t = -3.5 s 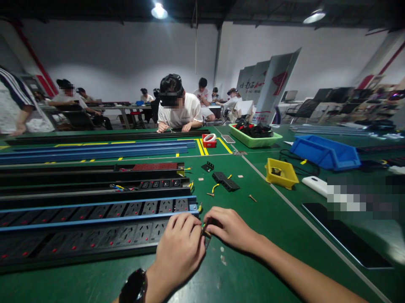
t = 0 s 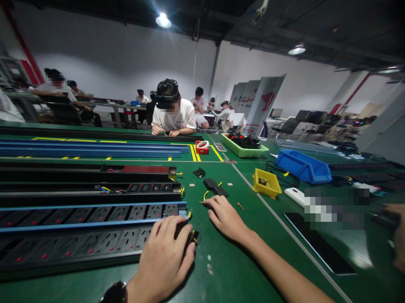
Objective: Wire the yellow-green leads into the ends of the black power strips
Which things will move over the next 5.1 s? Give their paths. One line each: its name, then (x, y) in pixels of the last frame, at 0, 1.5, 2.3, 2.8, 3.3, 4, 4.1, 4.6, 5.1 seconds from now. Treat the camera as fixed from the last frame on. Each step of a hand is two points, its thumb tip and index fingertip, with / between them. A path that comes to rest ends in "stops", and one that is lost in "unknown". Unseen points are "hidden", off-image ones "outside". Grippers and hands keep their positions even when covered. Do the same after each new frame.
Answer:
yellow-green lead with brass terminal: (204, 196) (210, 203) hidden hidden hidden (195, 233) (193, 234) (200, 237) (207, 241)
left hand: (190, 241)/(193, 230) (190, 245)/(193, 236) (190, 246)/(193, 236) (189, 245)/(192, 235) (190, 246)/(193, 235) (189, 248)/(195, 239) (188, 247)/(194, 239) (189, 246)/(196, 245) (190, 245)/(195, 247)
right hand: (210, 210)/(203, 204) (210, 212)/(208, 214) (208, 211)/(209, 215) (209, 214)/(207, 214) (211, 207)/(210, 211) (201, 239)/(199, 244) (200, 241)/(198, 247) (202, 247)/(201, 254) (196, 241)/(198, 242)

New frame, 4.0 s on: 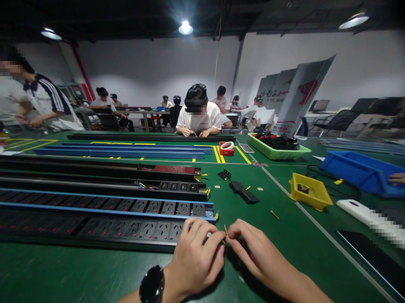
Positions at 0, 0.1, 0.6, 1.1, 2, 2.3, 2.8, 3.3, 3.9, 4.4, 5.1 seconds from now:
yellow-green lead with brass terminal: (227, 233) (225, 234) (232, 238) (240, 243) (204, 214) (204, 207) (186, 197) (190, 193) stops
left hand: (220, 246)/(225, 239) (219, 245)/(224, 239) (220, 245)/(227, 245) (221, 244)/(226, 247) (192, 200)/(188, 206) (194, 202)/(190, 206) (199, 206)/(192, 206) (200, 205)/(196, 202) (198, 201)/(194, 205) (198, 202)/(200, 202) (197, 201)/(200, 200)
right hand: (231, 240)/(230, 245) (231, 242)/(229, 247) (232, 248)/(232, 255) (227, 241)/(228, 243) (246, 203)/(248, 212) (244, 203)/(245, 212) (243, 204)/(244, 213) stops

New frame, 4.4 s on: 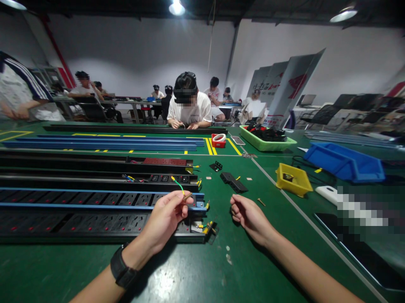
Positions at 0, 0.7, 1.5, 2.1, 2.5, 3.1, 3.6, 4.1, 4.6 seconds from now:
yellow-green lead with brass terminal: (180, 187) (180, 186) (180, 187) (182, 190) (184, 190) (181, 196) (182, 200) (184, 193) (198, 176)
left hand: (187, 194)/(190, 194) (187, 193)/(190, 192) (189, 195)/(191, 194) (195, 199)/(194, 197) (192, 197)/(194, 195) (197, 205)/(195, 201) (197, 206)/(195, 201) (198, 204)/(195, 201) (207, 192)/(205, 190)

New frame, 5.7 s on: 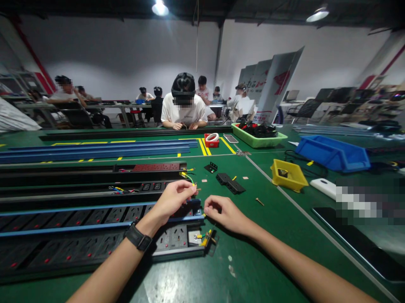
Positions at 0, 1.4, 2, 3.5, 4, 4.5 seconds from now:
yellow-green lead with brass terminal: (190, 179) (192, 181) (195, 185) (205, 196) stops
left hand: (200, 187)/(197, 192) (199, 195)/(196, 195) (201, 196)/(194, 193) (202, 204)/(199, 204) stops

